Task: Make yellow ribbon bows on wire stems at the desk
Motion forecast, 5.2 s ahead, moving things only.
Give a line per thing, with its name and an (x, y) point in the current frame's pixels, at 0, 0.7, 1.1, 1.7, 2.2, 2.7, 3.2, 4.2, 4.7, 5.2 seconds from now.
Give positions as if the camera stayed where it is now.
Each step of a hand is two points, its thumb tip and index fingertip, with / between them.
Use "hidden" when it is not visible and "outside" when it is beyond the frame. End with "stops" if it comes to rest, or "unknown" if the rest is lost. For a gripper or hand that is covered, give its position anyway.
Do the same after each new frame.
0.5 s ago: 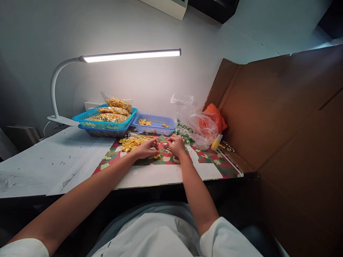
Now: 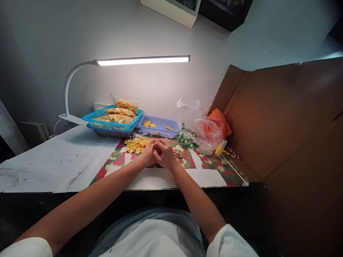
yellow ribbon bow with gold loop: (160, 157) (159, 155) (163, 158) (162, 159) (163, 159) (165, 158) stops
small black thread snips: (177, 155) (171, 150) (174, 150) (177, 148) (171, 155) (171, 152) (170, 154) hidden hidden hidden
right hand: (155, 151)/(152, 151) (174, 152)/(177, 154) (180, 151)/(177, 153) (174, 150)/(179, 154) (168, 158)/(167, 157) (168, 155)/(168, 156) (170, 155)/(165, 153) (172, 157)/(176, 160) stops

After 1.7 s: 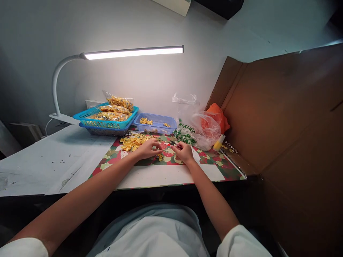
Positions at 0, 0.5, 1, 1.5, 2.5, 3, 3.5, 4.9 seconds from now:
small black thread snips: (174, 144) (168, 152) (167, 149) (167, 151) hidden hidden hidden (185, 153)
left hand: (163, 150)/(161, 152) (163, 152)/(161, 153) (162, 152)/(159, 154) (163, 150)/(161, 148) (165, 155)/(165, 151) (164, 155)/(165, 151) (164, 155)/(165, 151) (158, 144)/(157, 150)
right hand: (171, 146)/(177, 150) (165, 155)/(164, 154) (166, 151)/(166, 153) (168, 152)/(163, 149) (170, 153)/(173, 156) (168, 155)/(173, 157) (167, 153)/(173, 158) (163, 150)/(164, 153)

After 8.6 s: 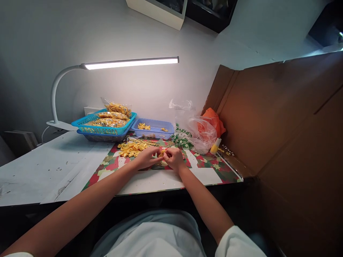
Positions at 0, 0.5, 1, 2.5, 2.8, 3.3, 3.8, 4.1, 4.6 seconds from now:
yellow ribbon bow with gold loop: (162, 153) (164, 153) (163, 150) (163, 150) (163, 151) (166, 149) (165, 149) (163, 149) (157, 161)
left hand: (163, 157)/(159, 158) (161, 152)/(159, 155) (159, 153)/(158, 156) (161, 150)/(157, 155) (162, 151)/(157, 156) (163, 147)/(158, 151) (163, 151)/(159, 155) (162, 148)/(157, 153) (150, 164)/(154, 157)
right hand: (165, 154)/(167, 159) (164, 153)/(166, 157) (163, 155)/(163, 153) (164, 154)/(164, 152) (164, 153)/(162, 150) (168, 149)/(167, 149) (166, 149)/(168, 154) (167, 146)/(168, 153) (162, 156)/(165, 166)

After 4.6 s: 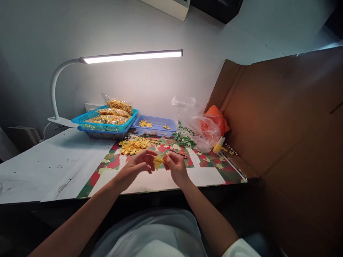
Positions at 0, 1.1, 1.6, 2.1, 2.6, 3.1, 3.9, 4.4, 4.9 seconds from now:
yellow ribbon bow with gold loop: (158, 161) (150, 187) (151, 185) (152, 183) (152, 183) (152, 184) (153, 176) (153, 176) (156, 180)
small black thread snips: (178, 153) (177, 152) (177, 149) (183, 148) (161, 181) (161, 181) (167, 164) (165, 179) (165, 181)
left hand: (152, 164)/(155, 156) (151, 190)/(150, 194) (152, 189)/(150, 191) (153, 187)/(150, 189) (152, 187)/(149, 190) (152, 188)/(149, 192) (156, 176)/(153, 177) (157, 178)/(156, 176) (159, 184)/(158, 180)
right hand: (164, 156)/(166, 166) (175, 154)/(177, 153) (184, 150)/(181, 152) (180, 147)/(179, 150) (164, 184)/(164, 187) (164, 183)/(168, 188) (169, 168)/(171, 175) (168, 183)/(170, 182) (169, 186)/(171, 183)

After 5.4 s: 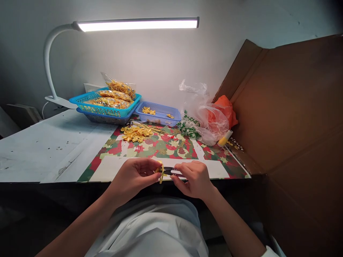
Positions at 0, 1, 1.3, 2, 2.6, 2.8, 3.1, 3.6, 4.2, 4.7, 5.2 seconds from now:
small black thread snips: (170, 171) (178, 161) (173, 168) (170, 169) (169, 169) (170, 169) (169, 169) (173, 165) (185, 154) (183, 156) (184, 158)
left hand: (164, 174)/(162, 169) (164, 169)/(163, 164) (163, 169)/(163, 165) (160, 168)/(161, 166) (160, 168)/(161, 166) (160, 168)/(161, 165) (160, 167)/(161, 165) (161, 167)/(161, 164) (161, 168)/(160, 167) (165, 169)/(157, 165) (165, 171)/(156, 172)
right hand: (173, 176)/(174, 173) (179, 165)/(180, 163) (175, 172)/(177, 169) (171, 172)/(172, 169) (171, 172)/(173, 172) (171, 171)/(174, 172) (171, 171)/(173, 172) (174, 169)/(178, 170) (166, 161)/(182, 163) (167, 163)/(181, 166) (167, 162)/(179, 166)

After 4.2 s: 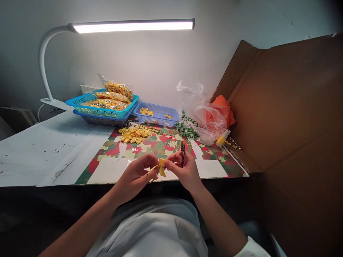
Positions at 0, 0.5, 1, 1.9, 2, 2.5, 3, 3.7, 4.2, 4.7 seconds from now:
yellow ribbon bow with gold loop: (161, 167) (160, 167) (161, 172) (158, 177) (159, 178) (160, 180) (162, 180) (162, 167) (165, 151) (164, 153)
small black thread snips: (183, 154) (181, 156) (182, 158) (167, 191) (172, 199) (181, 208) (179, 205) (183, 205) (189, 149) (190, 150)
left hand: (160, 168)/(159, 168) (163, 170)/(156, 166) (163, 172)/(154, 173) (159, 176)/(154, 171) (160, 177)/(154, 172) (159, 177)/(154, 176) (160, 181)/(154, 178) (158, 165)/(154, 167) (164, 157)/(162, 151) (162, 153)/(161, 157)
right hand: (164, 162)/(181, 163) (165, 164)/(179, 167) (165, 163)/(178, 166) (168, 174)/(171, 184) (168, 175)/(173, 186) (168, 177)/(178, 194) (170, 176)/(178, 192) (163, 181)/(176, 194) (172, 149)/(180, 156) (176, 150)/(185, 158)

